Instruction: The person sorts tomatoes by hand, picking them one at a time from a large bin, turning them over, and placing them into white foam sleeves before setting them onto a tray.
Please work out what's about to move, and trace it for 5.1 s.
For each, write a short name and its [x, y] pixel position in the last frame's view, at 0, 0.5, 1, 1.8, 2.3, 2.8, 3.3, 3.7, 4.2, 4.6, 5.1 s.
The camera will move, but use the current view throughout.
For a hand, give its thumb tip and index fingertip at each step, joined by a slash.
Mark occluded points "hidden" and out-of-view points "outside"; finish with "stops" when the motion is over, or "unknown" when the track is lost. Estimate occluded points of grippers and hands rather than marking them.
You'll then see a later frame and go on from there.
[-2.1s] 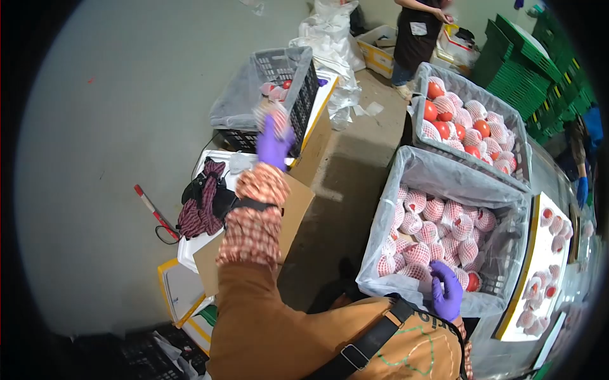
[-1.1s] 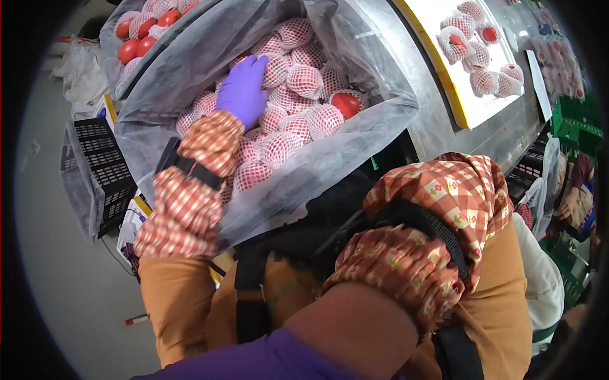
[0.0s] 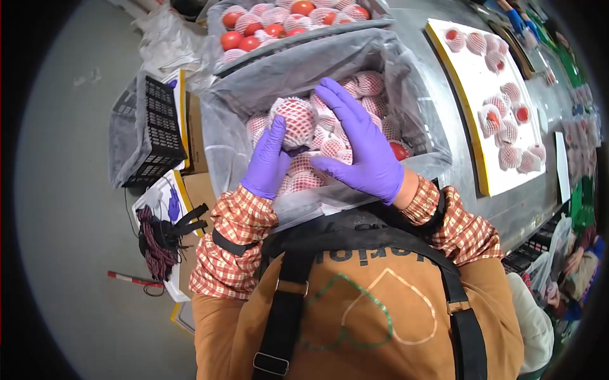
red tomato: [293, 121] [294, 140] [302, 156] [300, 143] [313, 145] [352, 146] [379, 164] [417, 130] [476, 95] [475, 55] [475, 55]
white foam net sleeve: [293, 121] [288, 134] [330, 127] [350, 130] [359, 105] [346, 118] [357, 140] [395, 109] [473, 91] [475, 55] [475, 55]
red tomato: [368, 125] [368, 125] [368, 125] [368, 125] [368, 125] [368, 125] [368, 125] [368, 125] [368, 125] [369, 123] [380, 131]
white foam net sleeve: [368, 125] [368, 125] [368, 125] [368, 125] [368, 125] [368, 125] [368, 125] [368, 125] [368, 125] [369, 123] [381, 128]
left hand: [280, 116]/[298, 109] [315, 163]/[295, 126] [291, 182]/[301, 135] [275, 136]/[300, 125] [296, 140]/[319, 135] [317, 146]/[321, 124] [373, 169]/[377, 137] [382, 122]/[376, 77] [391, 150]/[398, 125] [374, 139]/[371, 107] [386, 151]/[374, 105]
right hand: [318, 156]/[319, 91] [306, 138]/[296, 114] [348, 119]/[343, 111] [385, 134]/[360, 106] [353, 152]/[351, 108] [375, 154]/[355, 123] [430, 156]/[384, 131] [433, 148]/[416, 102] [487, 96]/[477, 89] [491, 113]/[481, 103] [395, 146]/[405, 110]

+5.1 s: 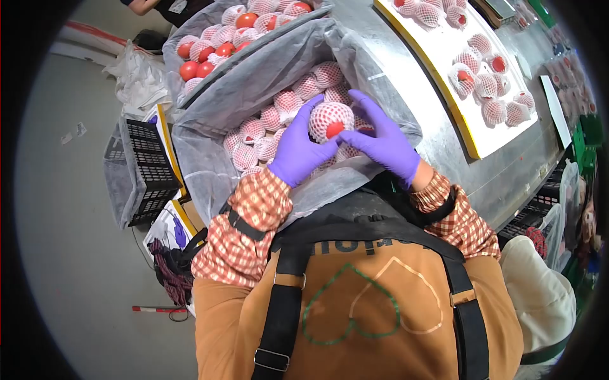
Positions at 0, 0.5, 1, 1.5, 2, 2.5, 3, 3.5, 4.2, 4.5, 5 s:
red tomato: [331, 123] [263, 154] [237, 154] [250, 157] [277, 149] [322, 129] [355, 123] [392, 93] [379, 64] [342, 100] [311, 98]
white foam net sleeve: [331, 120] [256, 143] [283, 148] [315, 110] [285, 115] [303, 149] [336, 113] [365, 90] [373, 66] [342, 100] [311, 98]
left hand: [341, 141]/[320, 98] [292, 163]/[250, 125] [208, 155]/[251, 132] [250, 154]/[260, 134] [285, 154]/[279, 124] [281, 142]/[288, 127] [323, 134]/[326, 111] [333, 116]/[329, 84] [376, 115]/[358, 65] [367, 137]/[348, 87] [345, 146]/[308, 90]
right hand: [344, 135]/[351, 95] [282, 131]/[271, 118] [325, 115]/[296, 118] [348, 120]/[330, 86] [302, 168]/[295, 107] [360, 109]/[321, 110] [378, 121]/[345, 106] [384, 116]/[372, 84] [378, 101]/[375, 70] [365, 109]/[347, 97] [346, 100]/[327, 99]

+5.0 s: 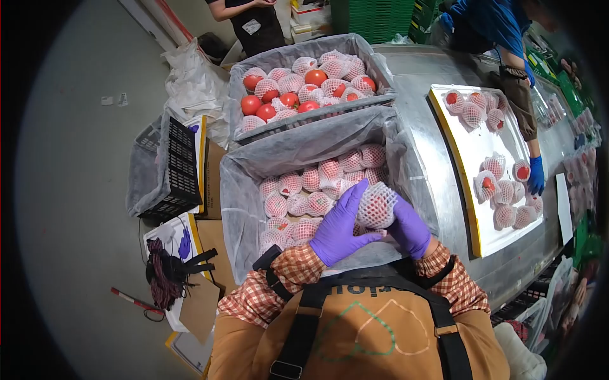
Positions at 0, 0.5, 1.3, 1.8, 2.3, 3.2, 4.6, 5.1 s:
red tomato: [377, 205] [448, 160] [503, 157] stops
white foam net sleeve: [377, 205] [448, 160] [503, 157] stops
tomato in white foam net: [370, 230] [370, 230] [382, 227] [371, 201] [337, 207] [148, 191] hidden hidden
red tomato: hidden hidden hidden hidden hidden hidden [307, 231] [313, 203]
white foam net sleeve: hidden hidden hidden hidden hidden hidden [307, 231] [313, 203]
left hand: [379, 235]/[365, 182] [344, 222]/[344, 198] [370, 245]/[379, 216] [362, 218]/[376, 186] [341, 236]/[323, 189] [161, 192]/[151, 188] [304, 237]/[319, 225] [304, 198]/[308, 192]
right hand: [391, 198]/[374, 190] [462, 166]/[446, 156] [406, 211]/[401, 194] [398, 201]/[395, 186] [353, 208]/[348, 188] [334, 239]/[323, 226] [374, 235]/[367, 220] [336, 240]/[352, 197]

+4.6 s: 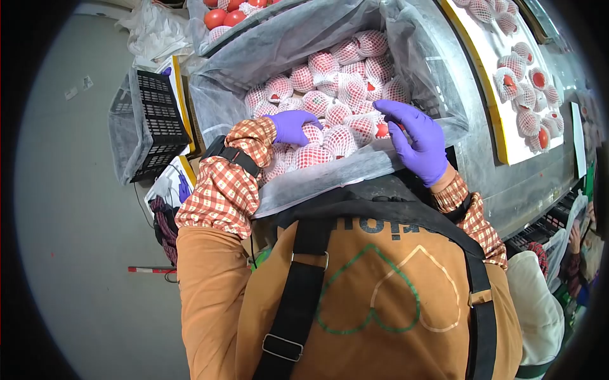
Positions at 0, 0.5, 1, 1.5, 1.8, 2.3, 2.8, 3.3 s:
red tomato: [306, 137] [306, 94] [314, 111] [288, 114] [302, 121] [323, 118] [377, 103] [414, 112]
white foam net sleeve: [306, 137] [306, 94] [310, 94] [351, 122] [366, 116] [412, 70] [356, 117] [386, 116]
left hand: [304, 144]/[321, 128] [292, 89]/[298, 84] [339, 137]/[291, 84] [244, 112]/[293, 89] [255, 109]/[315, 96] [344, 148]/[309, 82] [351, 127]/[314, 70] [382, 111]/[386, 94]
right hand: [393, 124]/[382, 105] [344, 134]/[357, 73] [338, 97]/[324, 81] [392, 109]/[365, 102] [413, 110]/[372, 87] [419, 98]/[413, 69] [408, 113]/[374, 86] [453, 108]/[408, 91]

